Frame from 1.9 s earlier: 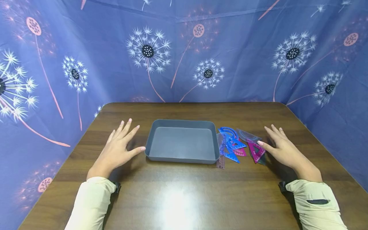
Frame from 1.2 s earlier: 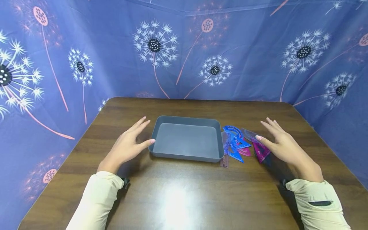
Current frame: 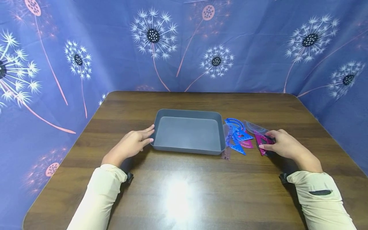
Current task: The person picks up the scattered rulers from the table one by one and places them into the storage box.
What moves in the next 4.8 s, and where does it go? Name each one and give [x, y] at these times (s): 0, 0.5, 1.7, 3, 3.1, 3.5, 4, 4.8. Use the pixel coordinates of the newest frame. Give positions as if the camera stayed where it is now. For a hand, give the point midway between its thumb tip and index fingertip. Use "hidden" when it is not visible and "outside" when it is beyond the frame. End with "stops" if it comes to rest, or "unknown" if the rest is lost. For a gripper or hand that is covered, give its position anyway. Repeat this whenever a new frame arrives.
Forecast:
pink triangle set square: [263, 143] [263, 143] [266, 150] [189, 123] [184, 125] [175, 130] [174, 136] [171, 141]
right hand: [268, 141] [269, 143] [274, 146] [196, 118] [191, 119] [180, 124] [180, 129] [177, 135]

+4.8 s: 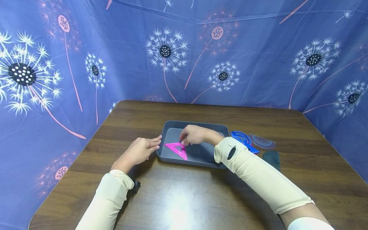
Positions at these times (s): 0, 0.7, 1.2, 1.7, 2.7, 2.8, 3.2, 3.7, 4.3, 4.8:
right hand: [184, 144] [215, 129] [267, 135] [278, 156] [278, 159] [278, 160] [278, 159] [279, 159] [280, 157] [281, 153]

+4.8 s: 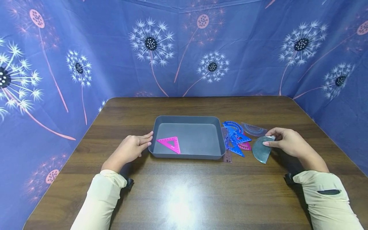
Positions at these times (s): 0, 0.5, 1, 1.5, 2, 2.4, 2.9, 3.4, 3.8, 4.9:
teal protractor: [262, 149] [260, 146] [247, 137] [218, 128] [195, 134] [187, 139] [186, 143] stops
right hand: [271, 141] [267, 134] [259, 125] [231, 116] [205, 121] [195, 128] [192, 133] [192, 132] [192, 132] [208, 122]

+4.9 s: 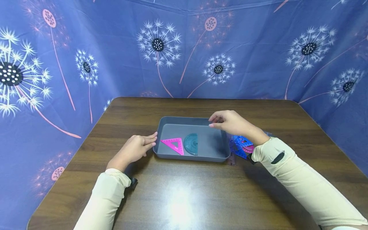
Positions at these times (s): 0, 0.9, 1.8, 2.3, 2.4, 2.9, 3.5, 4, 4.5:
translucent purple straight ruler: [232, 153] [232, 153] [232, 153] [234, 148] [234, 148] [237, 147] [240, 147] [241, 147] [245, 149]
right hand: [213, 124] [252, 137] [236, 158] [237, 163] [237, 164] [243, 164] [248, 159] [251, 159] [251, 155]

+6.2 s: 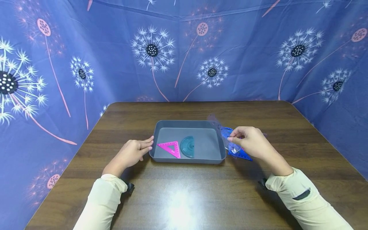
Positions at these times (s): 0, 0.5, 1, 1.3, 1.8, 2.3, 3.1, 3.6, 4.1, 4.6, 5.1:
translucent purple straight ruler: [224, 134] [209, 136] [205, 142] stops
right hand: [234, 140] [219, 141] [215, 145] [213, 145] [213, 151] [212, 154] [211, 154] [210, 153] [222, 147] [241, 139] [245, 141]

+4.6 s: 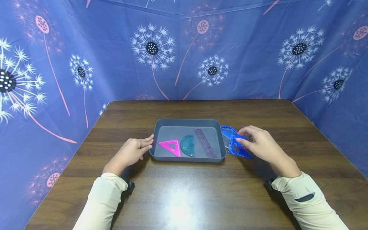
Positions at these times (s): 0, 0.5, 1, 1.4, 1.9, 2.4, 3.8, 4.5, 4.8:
translucent pale purple protractor: [235, 146] [235, 146] [235, 146] [235, 147] [234, 147] [235, 147] [242, 129] [211, 142] [207, 148]
right hand: [241, 138] [245, 140] [240, 144] [238, 147] [239, 147] [240, 146] [253, 125] [221, 137] [216, 144]

